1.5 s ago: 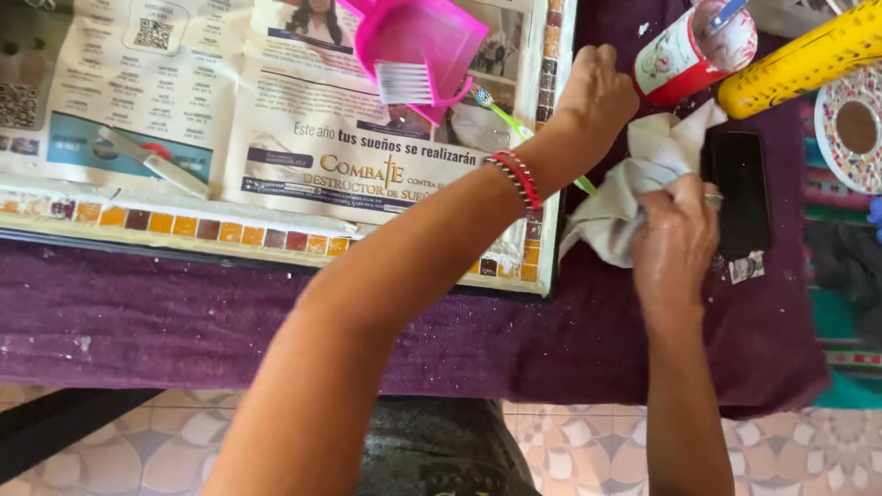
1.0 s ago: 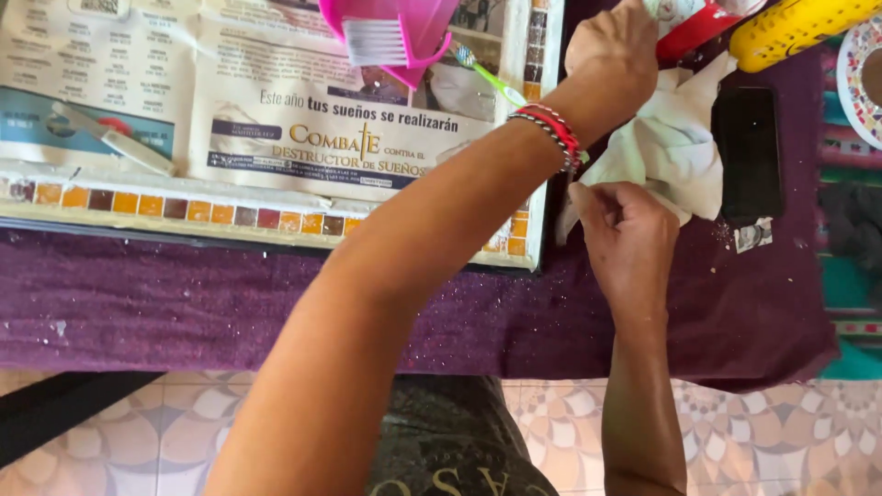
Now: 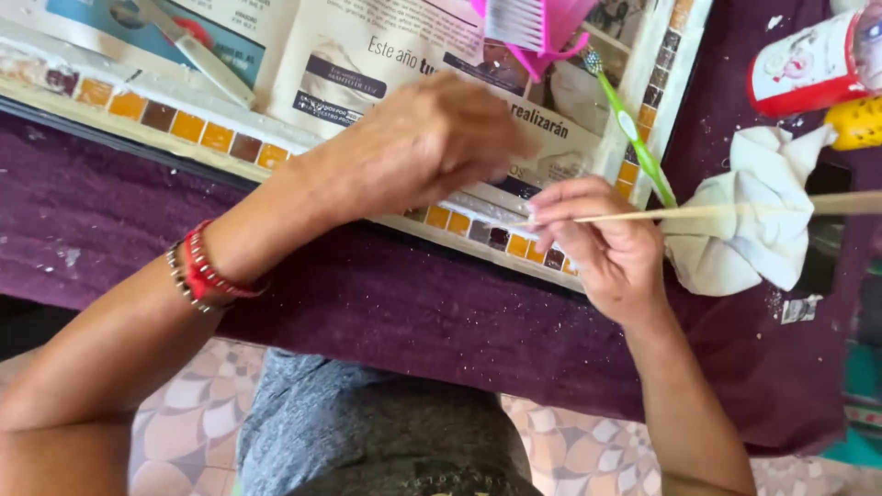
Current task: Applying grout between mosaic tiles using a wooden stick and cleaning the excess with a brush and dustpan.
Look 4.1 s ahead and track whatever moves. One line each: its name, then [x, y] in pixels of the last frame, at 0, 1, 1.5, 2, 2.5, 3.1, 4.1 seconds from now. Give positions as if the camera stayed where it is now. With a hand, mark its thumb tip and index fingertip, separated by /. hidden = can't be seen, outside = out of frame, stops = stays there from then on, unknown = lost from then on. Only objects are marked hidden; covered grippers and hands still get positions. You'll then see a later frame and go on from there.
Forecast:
long thin wooden stick: [717, 211] [662, 219] [671, 220] [668, 230] [673, 231] [690, 235] [734, 248]
left hand: [510, 157]/[527, 157] [454, 283]/[523, 134] [455, 283]/[525, 137] [454, 281]/[526, 136] [452, 278]/[527, 137] [452, 275]/[529, 140] [454, 269]/[535, 143]
right hand: [558, 223]/[544, 219] [537, 229]/[563, 230] [551, 231]/[580, 230] [539, 230]/[565, 231] [552, 231]/[574, 232] [561, 236]/[585, 236] [611, 248]/[637, 248]

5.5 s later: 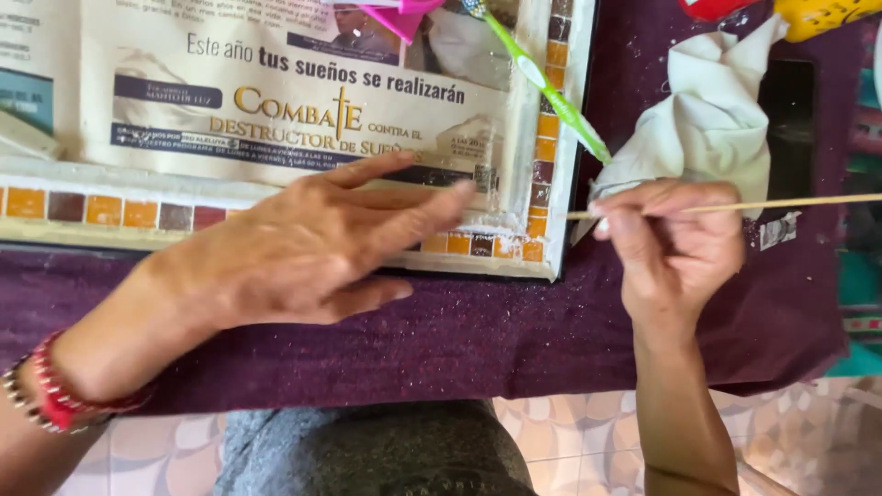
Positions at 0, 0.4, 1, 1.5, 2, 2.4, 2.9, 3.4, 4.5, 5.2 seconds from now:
long thin wooden stick: [730, 207] [730, 220] [733, 222] [692, 311] [639, 176] [671, 198] [694, 253] [690, 263] [488, 325] [511, 308]
left hand: [417, 287]/[469, 177] [463, 329]/[530, 243] [475, 347]/[548, 208] [366, 338]/[400, 195] [405, 319]/[438, 164] [403, 291]/[437, 168] [400, 288]/[443, 173] [399, 311]/[419, 165] [275, 292]/[220, 103] [274, 289]/[231, 108]
right hand: [610, 209]/[650, 210] [601, 223]/[635, 222] [623, 213]/[659, 218] [539, 262]/[554, 257] [483, 236]/[512, 215] [514, 233]/[547, 222] [557, 249]/[597, 247] [547, 251]/[576, 248] [390, 263]/[379, 257] [397, 260]/[386, 253]

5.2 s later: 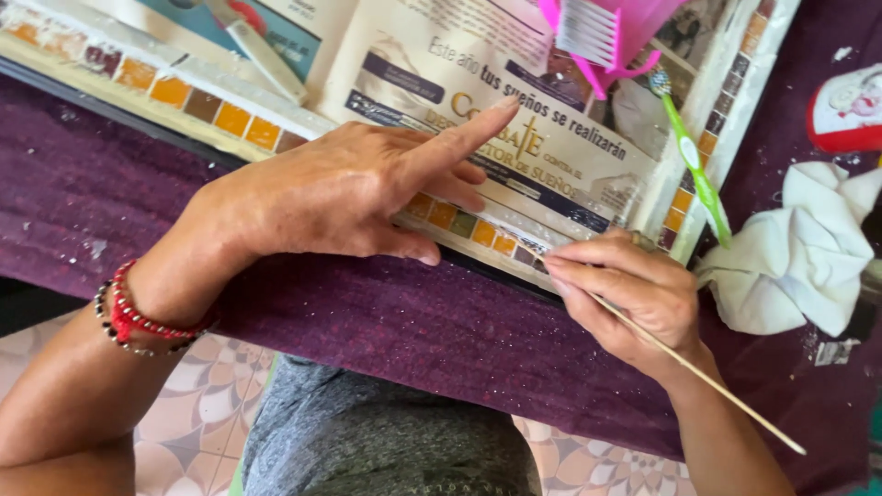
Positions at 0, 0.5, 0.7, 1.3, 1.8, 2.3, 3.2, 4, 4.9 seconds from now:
long thin wooden stick: [661, 347] [750, 383] [681, 348] [762, 374] [816, 405] [772, 363] [787, 383] [757, 372] [792, 441]
left hand: [430, 265]/[505, 108] [432, 262]/[515, 122] [433, 262]/[516, 120] [434, 258]/[517, 120] [436, 261]/[524, 121] [556, 336]/[656, 230] [615, 329]/[700, 255] [613, 331]/[689, 264] [617, 329]/[703, 262]
right hand: [549, 273]/[547, 265] [624, 297]/[622, 302] [575, 284]/[574, 280] [625, 294]/[622, 293] [706, 322]/[707, 324] [712, 271]/[718, 265] [712, 294]/[714, 286] [700, 284]/[702, 278] [700, 340]/[701, 338]

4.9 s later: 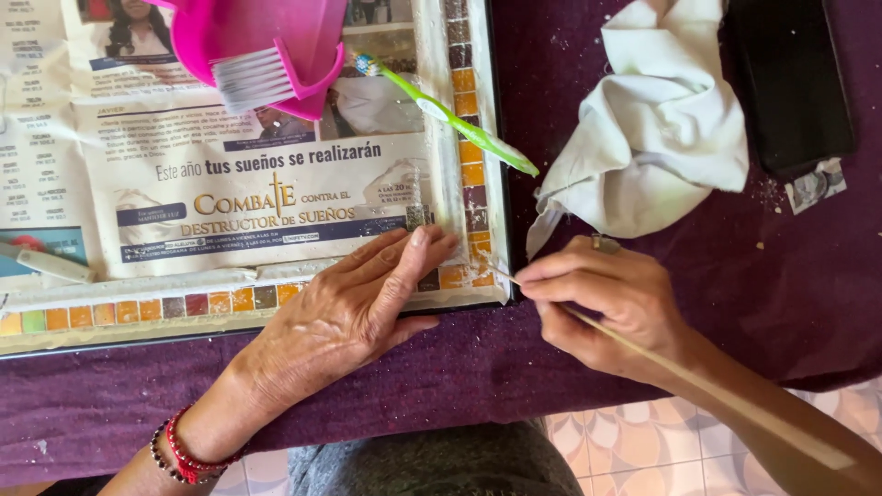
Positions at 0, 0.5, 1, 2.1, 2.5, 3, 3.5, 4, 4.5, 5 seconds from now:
long thin wooden stick: [661, 361] [664, 346] [669, 317] [647, 332] [653, 338] [653, 337] [631, 304] [649, 273] [655, 293] [671, 315]
left hand: [440, 320]/[430, 234] [440, 320]/[426, 234] [439, 320]/[429, 235] [433, 317]/[430, 237] [434, 319]/[430, 236] [432, 318]/[430, 236] [435, 319]/[431, 237] [436, 315]/[431, 236] [436, 315]/[432, 238] [428, 307]/[439, 253]
right hand: [531, 290]/[524, 289] [532, 284]/[522, 283] [531, 268]/[525, 271] [531, 256]/[525, 255] [529, 254]/[526, 253] [531, 254]/[527, 254] [533, 246]/[525, 248] [531, 238]/[523, 239] [532, 257]/[526, 260] [534, 276]/[528, 280]

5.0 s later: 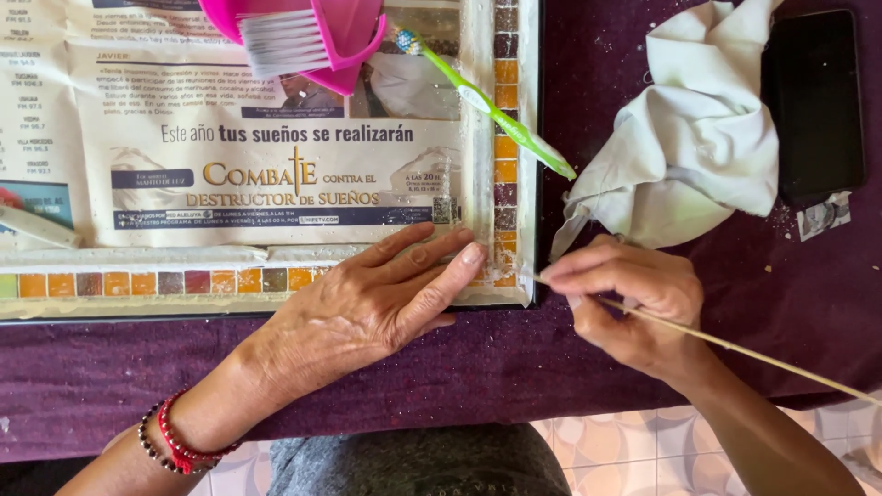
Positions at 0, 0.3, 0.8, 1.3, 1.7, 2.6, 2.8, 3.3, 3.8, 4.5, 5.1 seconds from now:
long thin wooden stick: [703, 336] [704, 330] [706, 309] [708, 318] [707, 323] [690, 338] [697, 338] [699, 325] [705, 298] [742, 307] [765, 323]
left hand: [451, 307]/[477, 254] [447, 302]/[477, 255] [447, 303]/[478, 257] [444, 298]/[478, 259] [445, 298]/[480, 258] [445, 305]/[476, 258] [447, 304]/[472, 255] [442, 300]/[461, 249] [458, 324]/[485, 268] [567, 386]/[533, 226] [626, 362]/[511, 190]
right hand: [562, 284]/[556, 288] [565, 281]/[558, 285] [568, 272]/[563, 273] [566, 280]/[561, 285] [581, 288]/[574, 297] [564, 294]/[556, 298] [563, 299]/[555, 300] [555, 294]/[552, 296] [595, 259]/[596, 264] [636, 248]/[637, 265] [646, 258]/[646, 266]

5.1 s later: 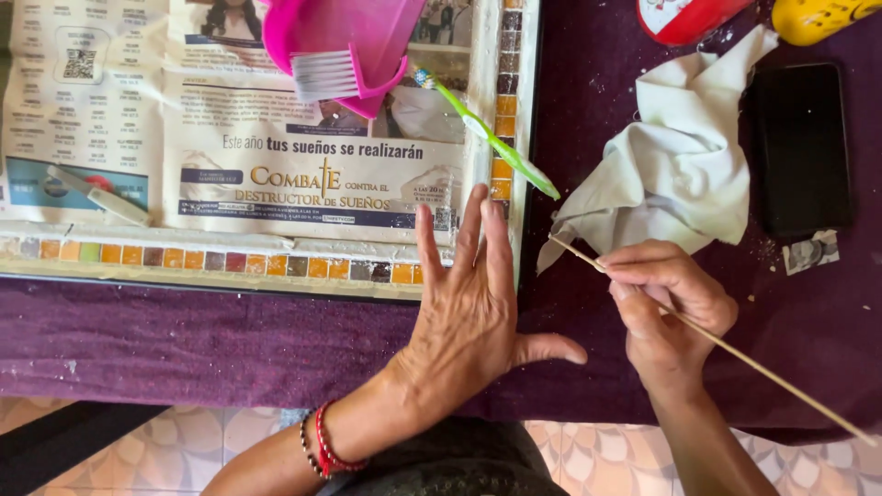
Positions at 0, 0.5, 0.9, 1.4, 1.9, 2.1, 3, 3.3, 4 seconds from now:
long thin wooden stick: [711, 338] [704, 298] [653, 272] [656, 274] [667, 269] [678, 267] [676, 269] [666, 236] [649, 201]
left hand: [588, 365]/[492, 206] [556, 384]/[467, 236] [525, 338]/[442, 252] [534, 343]/[472, 257] [561, 334]/[479, 237] [561, 333]/[483, 216] [534, 319]/[496, 209] [498, 304]/[493, 260] [493, 297]/[494, 260]
right hand: [612, 274]/[612, 281] [567, 245]/[576, 244] [539, 234]/[552, 237] [543, 236]/[556, 241] [546, 235]/[561, 238] [564, 222]/[580, 230] [571, 213]/[554, 206] [542, 221]/[537, 214] [545, 208]/[551, 207]

